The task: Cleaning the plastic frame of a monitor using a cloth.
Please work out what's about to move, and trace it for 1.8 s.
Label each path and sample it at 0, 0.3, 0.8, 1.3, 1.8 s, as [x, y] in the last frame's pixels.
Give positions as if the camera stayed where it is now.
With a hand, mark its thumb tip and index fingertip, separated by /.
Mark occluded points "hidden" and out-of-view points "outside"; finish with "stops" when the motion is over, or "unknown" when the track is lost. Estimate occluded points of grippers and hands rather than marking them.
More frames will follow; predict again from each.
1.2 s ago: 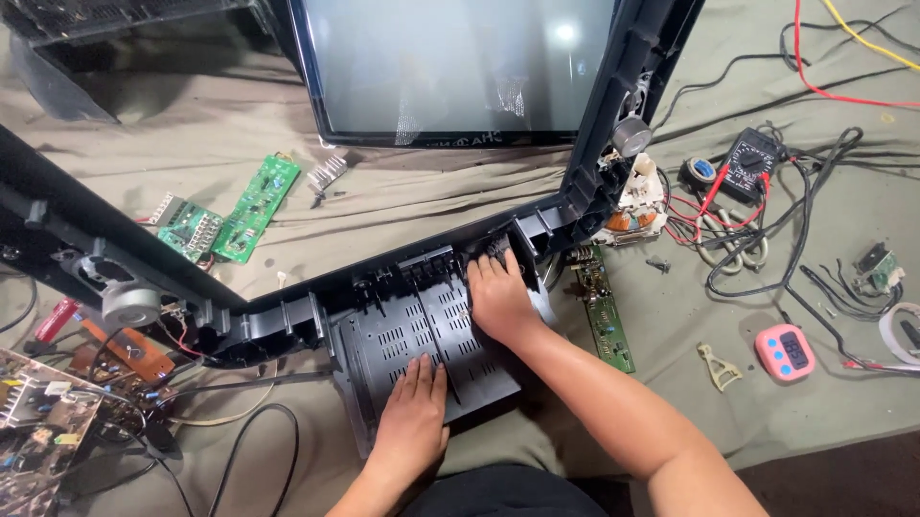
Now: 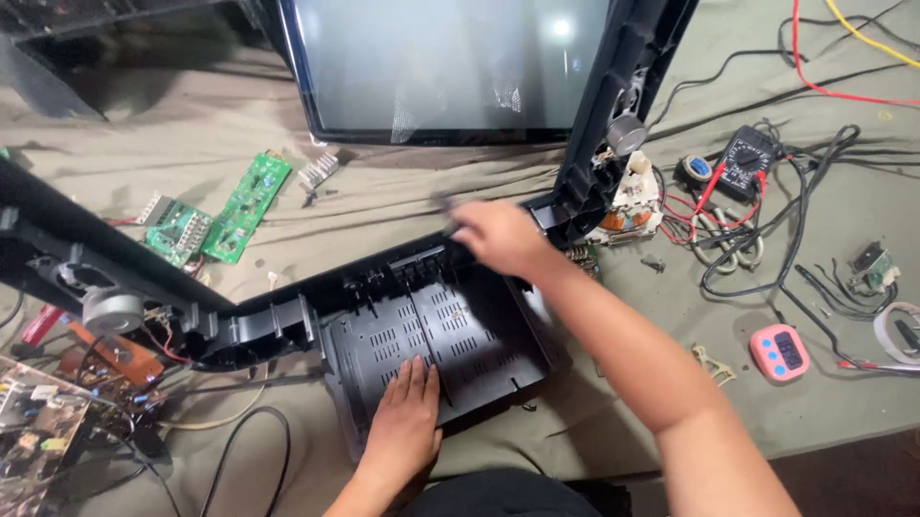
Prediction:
small dark cloth: [454, 223] [499, 223] [513, 202] [557, 182] [556, 200]
right hand: [460, 233]/[455, 211] [501, 217]/[497, 219] [521, 201]/[518, 199] [560, 221]/[558, 221] [550, 236]/[545, 196]

